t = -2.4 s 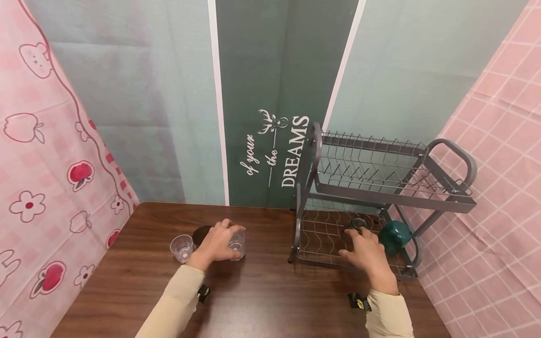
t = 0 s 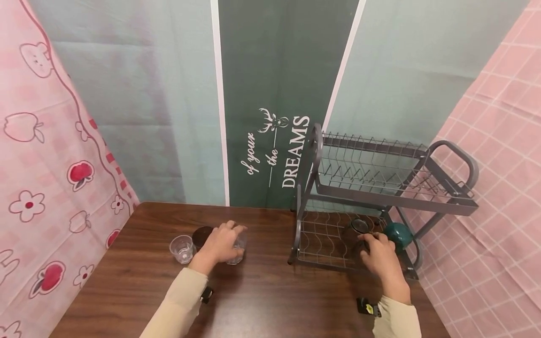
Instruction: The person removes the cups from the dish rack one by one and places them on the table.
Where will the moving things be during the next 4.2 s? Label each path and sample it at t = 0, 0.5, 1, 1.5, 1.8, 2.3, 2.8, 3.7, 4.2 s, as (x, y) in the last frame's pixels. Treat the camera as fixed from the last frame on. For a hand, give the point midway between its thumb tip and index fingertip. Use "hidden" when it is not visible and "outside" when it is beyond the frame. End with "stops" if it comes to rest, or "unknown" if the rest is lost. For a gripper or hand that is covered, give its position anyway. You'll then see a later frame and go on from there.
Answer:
smoky gray glass tumbler: (358, 250) (354, 249) (345, 251) (338, 252) (330, 251) (314, 253) (301, 253) (287, 255) (278, 252)
left hand: (248, 242) (253, 245) (257, 249) (263, 249) (265, 248) (272, 254) (279, 256) (280, 253) (272, 250)
right hand: (370, 247) (365, 248) (356, 249) (353, 250) (347, 251) (330, 253) (318, 252) (304, 253) (304, 250)

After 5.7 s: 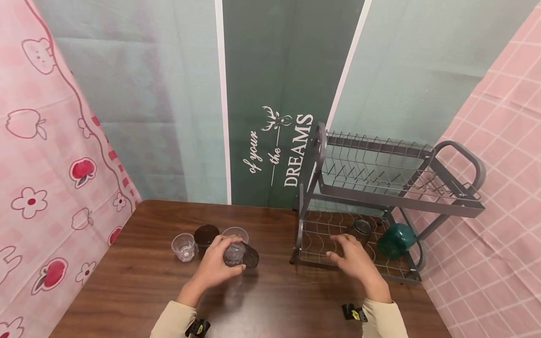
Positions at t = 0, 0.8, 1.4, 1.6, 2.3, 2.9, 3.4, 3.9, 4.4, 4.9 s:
smoky gray glass tumbler: (241, 254) (221, 261) (203, 268) (200, 268) (190, 266) (181, 265) stops
left hand: (246, 257) (226, 263) (209, 264) (206, 265) (195, 264) (187, 264) (188, 263) (188, 257) (191, 256) (205, 257)
right hand: (337, 248) (350, 242) (358, 237) (359, 233) (360, 225) (361, 226) (362, 226) (364, 221) (362, 224) (359, 232)

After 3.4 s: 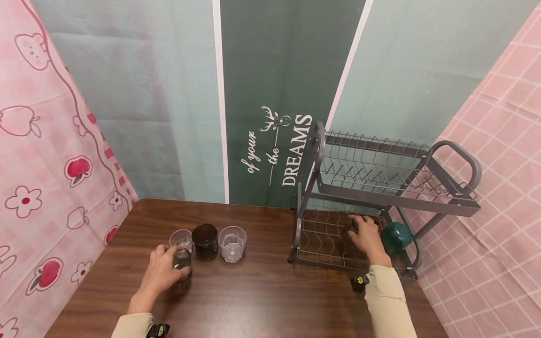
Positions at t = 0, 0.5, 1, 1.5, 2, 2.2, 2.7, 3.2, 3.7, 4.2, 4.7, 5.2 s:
narrow smoky gray glass: (353, 230) (354, 229) (352, 229) (351, 235) (345, 239) (343, 241) (336, 243) (327, 245) (319, 248) (309, 249) (302, 250) (296, 250)
left hand: (186, 262) (185, 256) (189, 255) (204, 256) (219, 257) (223, 258) (233, 255) (247, 253) (261, 254) (268, 256) (274, 255) (280, 255)
right hand: (359, 225) (361, 220) (359, 223) (357, 231) (352, 235) (350, 237) (341, 240) (333, 242) (328, 242) (322, 243) (317, 245) (312, 246)

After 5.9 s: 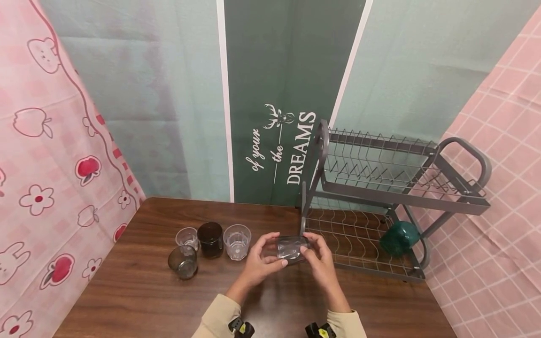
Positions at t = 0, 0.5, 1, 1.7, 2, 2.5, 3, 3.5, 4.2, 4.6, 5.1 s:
narrow smoky gray glass: (292, 248) (287, 250) (272, 254) (260, 259) (253, 257) (240, 257) (231, 259) (223, 261) (217, 263) (215, 262) (212, 263)
left hand: (287, 250) (285, 252) (277, 255) (267, 258) (260, 258) (246, 258) (237, 260) (230, 260) (226, 263) (224, 262) (221, 263)
right hand: (309, 243) (309, 243) (306, 249) (323, 251) (329, 252) (342, 251) (353, 250) (362, 248) (378, 244) (389, 240) (402, 237)

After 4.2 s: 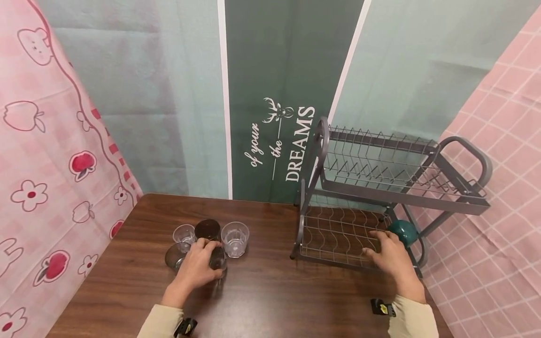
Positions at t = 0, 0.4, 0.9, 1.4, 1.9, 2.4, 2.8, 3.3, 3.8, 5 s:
teal cup: (402, 235) (402, 235) (397, 235) (394, 235) (393, 235) (394, 236) (395, 234) (389, 235) (383, 236) (360, 239)
left hand: (224, 261) (221, 260) (219, 261) (218, 260) (217, 261) (216, 261) (214, 257) (211, 255) (219, 252) (247, 247)
right hand: (376, 243) (387, 240) (400, 237) (408, 232) (407, 230) (409, 231) (412, 227) (405, 227) (399, 229) (373, 231)

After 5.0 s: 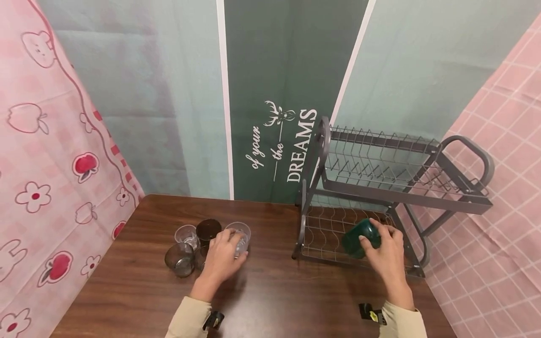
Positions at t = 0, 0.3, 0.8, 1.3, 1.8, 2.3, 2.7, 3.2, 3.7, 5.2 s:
teal cup: (362, 238) (355, 238) (345, 236) (335, 237) (322, 238) (313, 242) (307, 243) (304, 242) (297, 242) (260, 259)
left hand: (249, 247) (257, 249) (266, 245) (276, 244) (287, 245) (293, 245) (295, 245) (293, 244) (290, 244) (268, 256)
right hand: (375, 230) (368, 231) (359, 230) (349, 231) (341, 232) (335, 237) (330, 239) (335, 234) (328, 238) (293, 257)

